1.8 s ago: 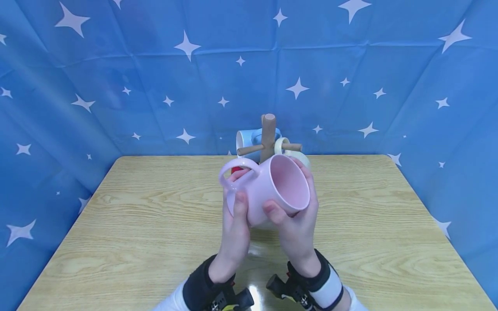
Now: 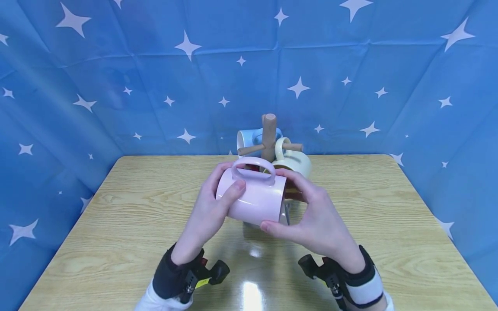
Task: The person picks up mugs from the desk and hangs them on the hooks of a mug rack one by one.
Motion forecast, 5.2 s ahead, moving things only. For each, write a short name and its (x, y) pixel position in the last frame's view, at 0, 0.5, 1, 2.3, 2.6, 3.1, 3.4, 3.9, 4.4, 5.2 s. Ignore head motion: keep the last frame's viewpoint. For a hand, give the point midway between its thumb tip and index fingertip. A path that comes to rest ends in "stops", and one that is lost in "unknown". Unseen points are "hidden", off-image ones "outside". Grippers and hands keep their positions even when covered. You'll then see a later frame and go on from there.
pink mug: (251, 195) (250, 179) (245, 176) (215, 175) (211, 174) (209, 173) (210, 174) (216, 175) (223, 174) (235, 172)
left hand: (243, 173) (222, 161) (221, 162) (192, 158) (189, 156) (188, 156) (190, 156) (196, 157) (205, 154) (218, 152)
right hand: (265, 196) (265, 189) (254, 188) (272, 163) (286, 137) (276, 124) (271, 125) (267, 120) stops

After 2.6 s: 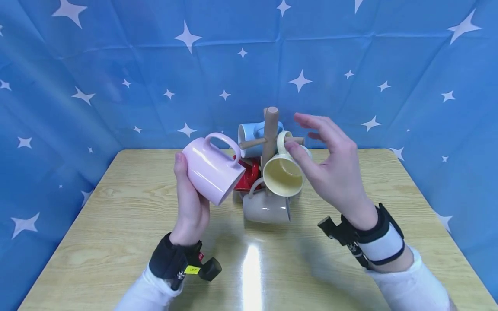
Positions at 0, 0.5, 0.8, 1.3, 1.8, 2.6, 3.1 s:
pink mug: (212, 169) (210, 168) (211, 169) (217, 170) (224, 169) (236, 167) (240, 164)
left hand: (190, 151) (190, 150) (191, 151) (197, 152) (206, 148) (219, 147) (224, 146)
right hand: (289, 132) (279, 118) (273, 120) (269, 115) stops

